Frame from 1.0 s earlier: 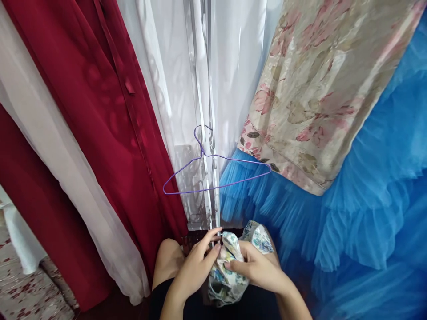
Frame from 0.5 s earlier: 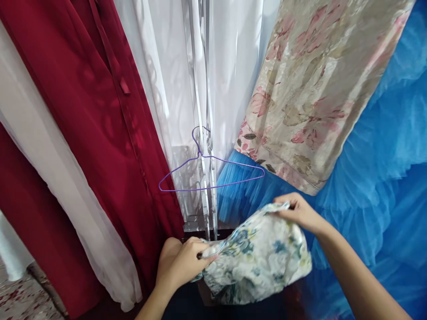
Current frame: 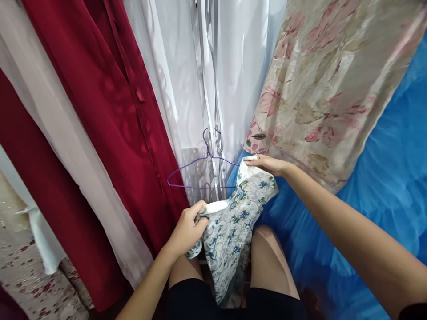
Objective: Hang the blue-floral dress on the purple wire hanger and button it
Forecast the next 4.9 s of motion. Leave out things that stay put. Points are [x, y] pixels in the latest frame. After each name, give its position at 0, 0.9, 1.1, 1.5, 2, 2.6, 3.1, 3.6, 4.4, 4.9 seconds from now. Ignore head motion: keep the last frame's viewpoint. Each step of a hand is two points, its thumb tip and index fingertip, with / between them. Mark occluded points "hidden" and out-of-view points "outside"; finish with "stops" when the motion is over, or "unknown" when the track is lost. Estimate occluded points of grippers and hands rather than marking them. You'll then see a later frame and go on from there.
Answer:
blue-floral dress: [230, 227] [221, 221] [222, 222] [227, 224] [225, 222] [221, 225] [228, 214] [232, 216] [187, 243] [149, 267]
purple wire hanger: [209, 168] [209, 168] [209, 168] [209, 168] [209, 168] [209, 164] [210, 162] [208, 157] [205, 174] [204, 185]
left hand: [204, 219]/[205, 220] [172, 195]/[168, 184] [170, 195]/[168, 177] [180, 195]/[177, 181] [172, 191]/[177, 191] [176, 173]/[180, 171] [190, 170]/[188, 174] [186, 166]/[179, 178] unknown
right hand: [245, 164]/[246, 165] [243, 173]/[236, 173] [244, 172]/[237, 173] [246, 172]/[238, 172] [252, 168]/[243, 168] [261, 172]/[257, 177] [264, 150]/[265, 159] [278, 148]/[255, 155] [233, 242]/[213, 212] [238, 216]/[233, 180]

